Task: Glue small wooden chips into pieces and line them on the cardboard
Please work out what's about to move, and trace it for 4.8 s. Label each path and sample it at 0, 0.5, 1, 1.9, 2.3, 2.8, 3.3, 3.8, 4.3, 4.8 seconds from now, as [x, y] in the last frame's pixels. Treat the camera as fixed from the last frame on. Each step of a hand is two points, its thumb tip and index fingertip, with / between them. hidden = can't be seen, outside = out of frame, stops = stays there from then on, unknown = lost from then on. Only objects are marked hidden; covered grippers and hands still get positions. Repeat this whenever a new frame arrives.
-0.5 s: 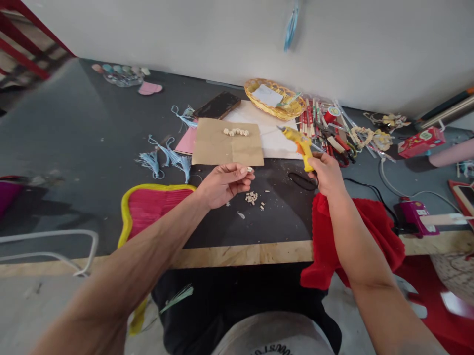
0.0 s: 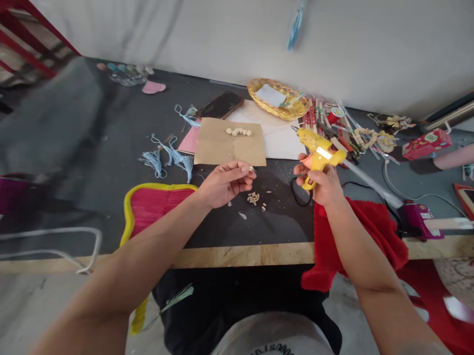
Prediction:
yellow hot glue gun: [319, 151] [299, 168] [294, 174] [289, 176] [289, 177] [289, 177] [289, 176] [288, 176] [295, 166] [302, 153]
right hand: [307, 172]/[306, 159] [293, 178]/[285, 182] [287, 185]/[282, 186] [281, 189]/[284, 198] [281, 189]/[287, 200] [281, 190]/[286, 200] [281, 190]/[285, 199] [281, 190]/[283, 196] [292, 175]/[286, 180] [303, 156]/[300, 159]

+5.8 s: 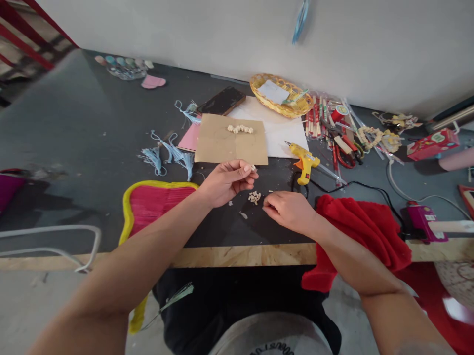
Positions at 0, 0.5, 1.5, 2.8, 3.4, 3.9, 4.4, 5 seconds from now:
small glued cluster of wooden chips: [253, 168] [255, 171] [266, 183] [266, 192] [265, 190] stops
tiny wooden chip: [264, 207] [268, 195] [269, 184] hidden hidden hidden hidden hidden
left hand: [253, 168]/[252, 173] [256, 172]/[252, 175] [266, 182]/[263, 185] [270, 194]/[264, 199] [268, 191]/[265, 195] stops
right hand: [265, 207]/[267, 209] [268, 196]/[269, 200] [270, 185]/[270, 187] [265, 197]/[262, 194] [264, 193]/[263, 190] stops

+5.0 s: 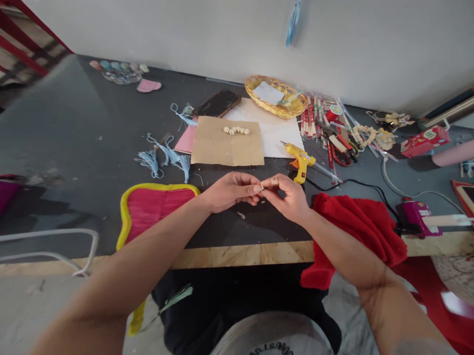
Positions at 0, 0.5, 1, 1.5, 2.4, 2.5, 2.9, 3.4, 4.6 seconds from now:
left hand: [264, 190]/[263, 192] [259, 180]/[258, 184] [262, 188]/[261, 191] [264, 191]/[263, 193] [265, 190]/[262, 191] [265, 190]/[262, 191] [265, 190]/[262, 191] [265, 192]/[262, 191] [263, 187]/[260, 191]

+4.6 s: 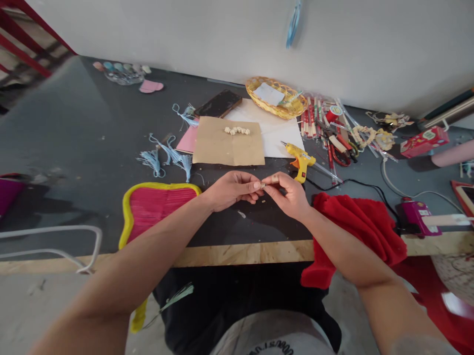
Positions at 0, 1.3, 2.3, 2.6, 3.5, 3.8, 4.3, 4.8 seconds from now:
small glued cluster of wooden chips: [263, 184] [270, 178] [263, 187] [263, 187] [257, 181] [252, 172] [249, 171] [239, 169]
left hand: [264, 186]/[261, 190] [260, 180]/[254, 189] [265, 189]/[263, 191] [265, 189]/[263, 190] [256, 183]/[254, 183] [252, 174]/[252, 177] [247, 173]/[249, 176] [237, 169]/[239, 172]
right hand: [266, 187]/[262, 186] [272, 181]/[270, 178] [266, 189]/[263, 188] [267, 189]/[262, 187] [266, 185]/[262, 175] [280, 185]/[276, 179] [300, 172]/[307, 172] [306, 170]/[307, 165]

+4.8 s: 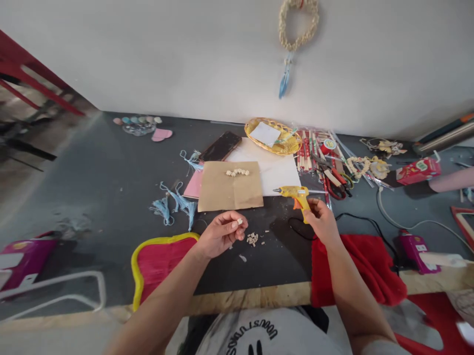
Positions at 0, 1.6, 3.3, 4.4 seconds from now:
yellow hot glue gun: [298, 195] [273, 221] [278, 216] [288, 192]
small glued cluster of wooden chips: [240, 222] [237, 206] [235, 204] [239, 209]
left hand: [238, 224]/[240, 223] [236, 210]/[238, 210] [234, 209]/[236, 207] [238, 212]/[239, 212]
right hand: [303, 209]/[304, 202] [271, 235]/[267, 237] [280, 227]/[271, 230] [258, 236]/[257, 237]

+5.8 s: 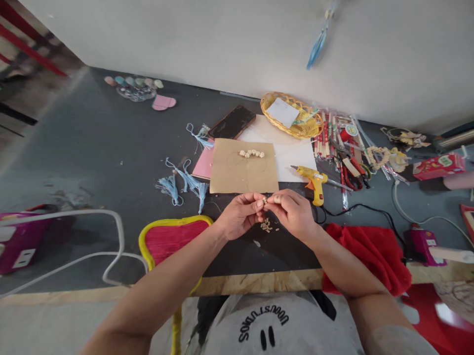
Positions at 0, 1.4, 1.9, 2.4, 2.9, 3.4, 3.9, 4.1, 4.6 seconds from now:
yellow hot glue gun: [315, 178] [315, 178] [315, 178] [315, 178] [315, 178] [315, 178] [315, 178] [315, 178] [332, 178]
right hand: [268, 205]/[266, 205] [268, 212]/[265, 204] [269, 211]/[267, 206] [269, 212]/[265, 204] [268, 212]/[264, 205] [268, 212]/[263, 204] [325, 182]/[326, 184] [312, 190]/[320, 193] [320, 192]/[317, 189]

